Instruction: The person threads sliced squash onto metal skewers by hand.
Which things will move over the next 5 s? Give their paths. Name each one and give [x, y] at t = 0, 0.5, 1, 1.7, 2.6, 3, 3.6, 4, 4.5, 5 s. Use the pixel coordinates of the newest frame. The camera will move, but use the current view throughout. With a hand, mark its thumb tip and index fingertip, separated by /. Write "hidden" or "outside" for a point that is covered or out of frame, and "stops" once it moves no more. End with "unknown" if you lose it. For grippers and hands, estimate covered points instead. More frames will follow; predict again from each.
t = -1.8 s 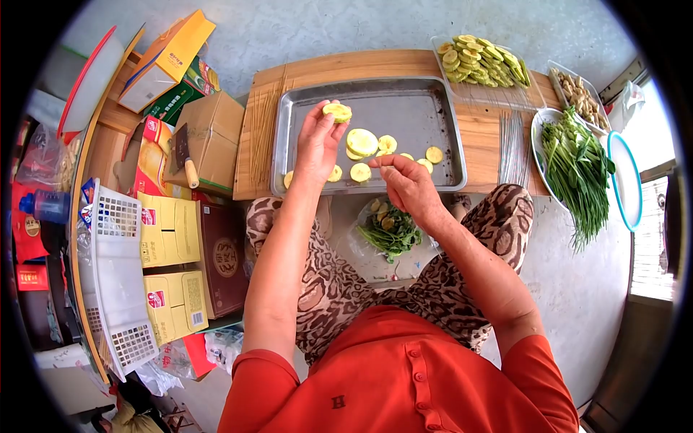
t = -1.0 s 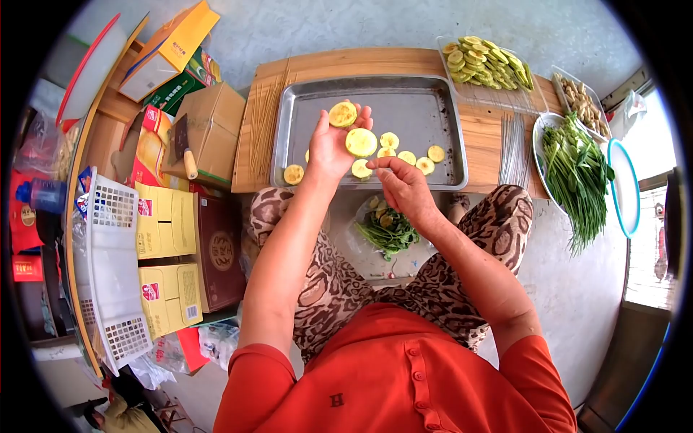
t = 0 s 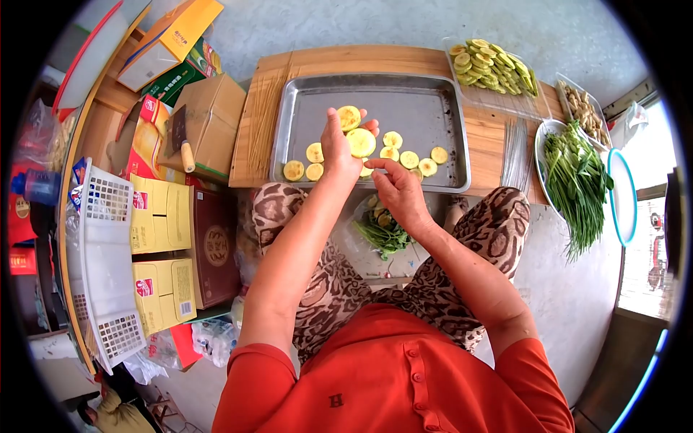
thin metal skewer: [367, 161] [371, 161] [374, 161] [372, 162] [368, 162] [406, 147] [519, 78] [543, 79] hidden hidden
large round squash slice: [361, 142] [364, 141] [368, 143] [365, 142] [341, 130] [374, 112] [499, 47] [531, 58] hidden hidden
round squash slice: [348, 118] [349, 115] [353, 115] [349, 117] [322, 109] [356, 94] [490, 35] [527, 49] hidden hidden
left hand: [328, 111]/[353, 111] [347, 109]/[355, 109] [353, 109]/[362, 110] [346, 111]/[354, 112] [316, 102]/[333, 100] [310, 107]/[325, 109] [328, 105]/[340, 104] [347, 102]/[361, 104] [360, 108]/[372, 110] [358, 117]/[369, 119]
right hand: [376, 175]/[370, 168] [377, 173]/[368, 167] [377, 166]/[372, 169] [376, 170]/[368, 169] [377, 174]/[373, 177] [423, 161]/[416, 161] [522, 86]/[516, 86] [543, 79]/[540, 80] [558, 127]/[556, 129] [515, 175]/[519, 178]

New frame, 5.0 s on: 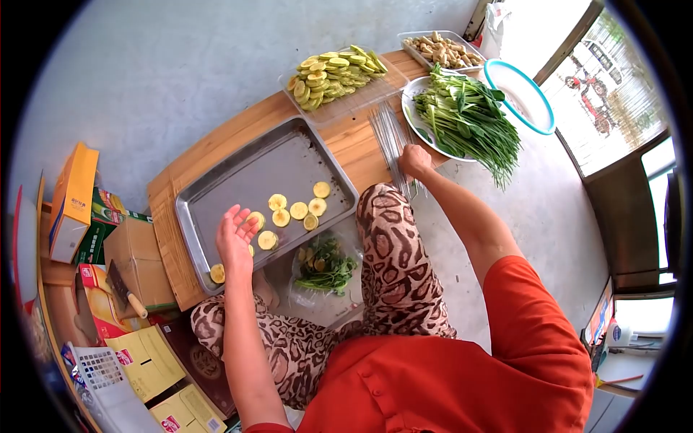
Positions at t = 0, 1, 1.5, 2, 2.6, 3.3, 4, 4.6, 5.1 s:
thin metal skewer: [407, 165] [323, 275] [291, 252] [300, 247] [300, 249] [293, 239] [283, 244] stops
pale round squash slice: [222, 253] [222, 253] [222, 253] [222, 253] [225, 248] [238, 224] [229, 220] stops
left hand: [226, 214]/[238, 207] [227, 220]/[242, 214] [236, 233]/[244, 226] [217, 273]/[214, 267] [232, 250]/[218, 238] [230, 224]/[236, 211] [214, 222]/[230, 205] stops
right hand: [400, 157]/[406, 157] [320, 271]/[324, 273] [278, 249]/[277, 254] [286, 238]/[286, 247] [290, 243]/[288, 250] [287, 233]/[274, 236] [281, 242]/[268, 243] stops

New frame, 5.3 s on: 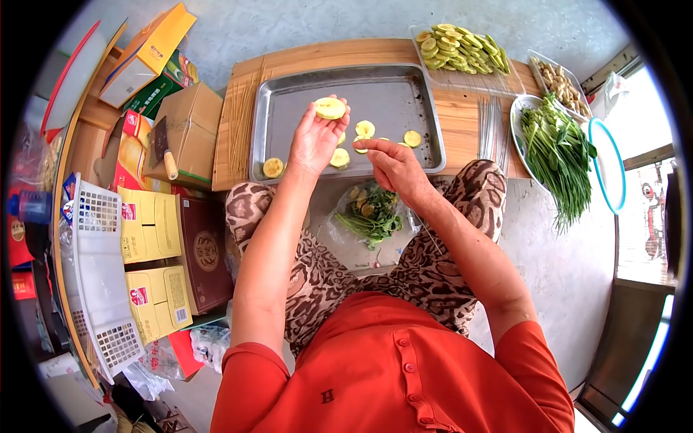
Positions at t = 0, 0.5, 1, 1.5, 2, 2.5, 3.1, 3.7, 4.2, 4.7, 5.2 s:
thin metal skewer: [370, 157] [370, 151] [372, 144] [371, 149] [412, 134] [429, 131] [440, 123] [437, 124] [393, 136] [376, 157] [373, 160]
pale round squash slice: [330, 108] [343, 112] [355, 116] [346, 111] [405, 100] [425, 98] [439, 89] [434, 91] [380, 108] [358, 133] [356, 139]
brown-centered squash slice: [341, 137] [341, 137] [341, 137] [341, 137] [341, 137] [341, 137] [341, 137] [345, 129] [341, 90] [315, 98] [315, 101]
left hand: [312, 102]/[334, 99] [323, 104]/[347, 101] [338, 108]/[360, 105] [330, 106]/[353, 99] [342, 115]/[349, 114] [362, 148]/[362, 131] [398, 151]/[398, 140] [343, 134]/[343, 118] [338, 103]/[333, 92] [318, 113]/[313, 92] [321, 116]/[313, 94]
right hand: [370, 152]/[355, 148] [372, 148]/[358, 143] [372, 142]/[362, 141] [372, 144]/[363, 150] [410, 122]/[400, 124] [431, 123]/[420, 118] [444, 114]/[432, 108] [439, 117]/[427, 112] [398, 131]/[384, 132] [381, 154]/[367, 153] [379, 158]/[366, 158]

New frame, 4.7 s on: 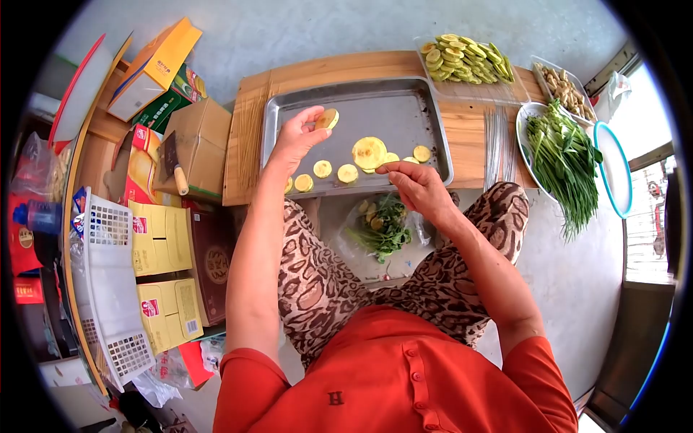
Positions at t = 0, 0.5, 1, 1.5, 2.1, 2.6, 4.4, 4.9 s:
brown-centered squash slice: [327, 119] [327, 122] [326, 122] [326, 122] [327, 126] [338, 131] [307, 120] [309, 118]
left hand: [329, 131]/[322, 110] [331, 135]/[323, 112] [332, 135]/[323, 113] [332, 135]/[323, 113] [330, 138]/[322, 115] [339, 140]/[333, 119] [287, 116]/[312, 107] [287, 114]/[314, 105]

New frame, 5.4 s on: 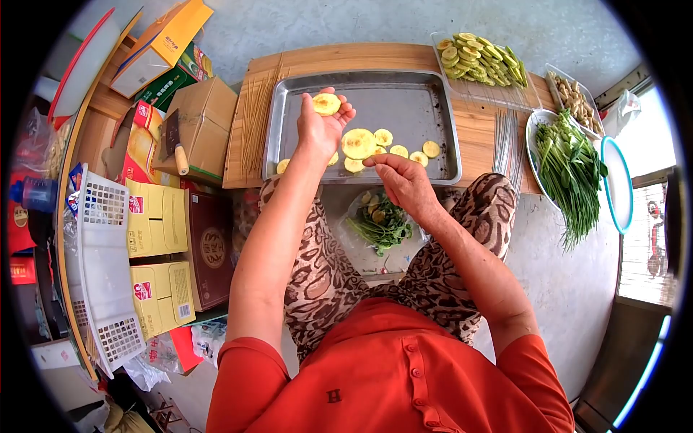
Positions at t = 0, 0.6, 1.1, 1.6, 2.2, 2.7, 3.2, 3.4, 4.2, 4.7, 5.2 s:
thin metal skewer: [374, 165] [372, 158] [372, 154] [368, 159] [366, 155] [361, 158] [376, 159] [390, 150] [512, 68] [506, 71] [514, 75]
pale round squash slice: [358, 143] [359, 135] [359, 131] [350, 130] [355, 133] [333, 121] [337, 125] [349, 120] [498, 39] [489, 41] [489, 41]
brown-centered squash slice: [328, 103] [337, 103] [343, 105] [333, 104] [341, 107] [315, 100] [316, 108] [324, 107] [489, 30] [481, 33] [479, 35]
right hand: [380, 166]/[367, 167] [379, 161]/[366, 161] [378, 154]/[365, 155] [373, 161]/[364, 165] [370, 156]/[359, 161] [368, 165]/[362, 168] [387, 169]/[386, 162] [401, 161]/[400, 157] [511, 68]/[508, 71] [506, 75]/[501, 76] [514, 77]/[516, 82]

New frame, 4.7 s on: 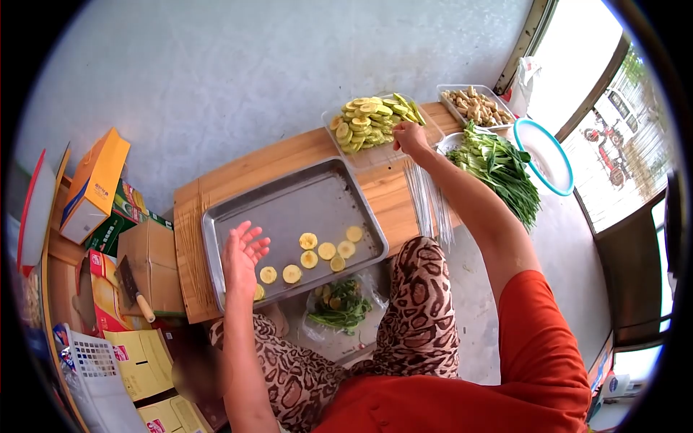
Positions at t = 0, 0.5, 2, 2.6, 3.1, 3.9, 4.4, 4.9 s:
thin metal skewer: hidden hidden [437, 218] [345, 281] [306, 308] [326, 277] [322, 285] [308, 297]
yellow squash slice: hidden hidden hidden hidden hidden [241, 295] [240, 266] [220, 251]
left hand: [232, 230]/[249, 224] [235, 230]/[252, 225] [241, 235]/[255, 232] [252, 236]/[271, 236] [257, 247]/[265, 247] [243, 298]/[238, 288] [241, 264]/[240, 261] [209, 253]/[221, 242]
right hand: [395, 132]/[392, 134] [403, 133]/[406, 136] [432, 214]/[433, 218] [344, 276]/[349, 281] [302, 302]/[305, 304] [317, 268]/[318, 277] [318, 276]/[312, 283] [310, 290]/[301, 296]

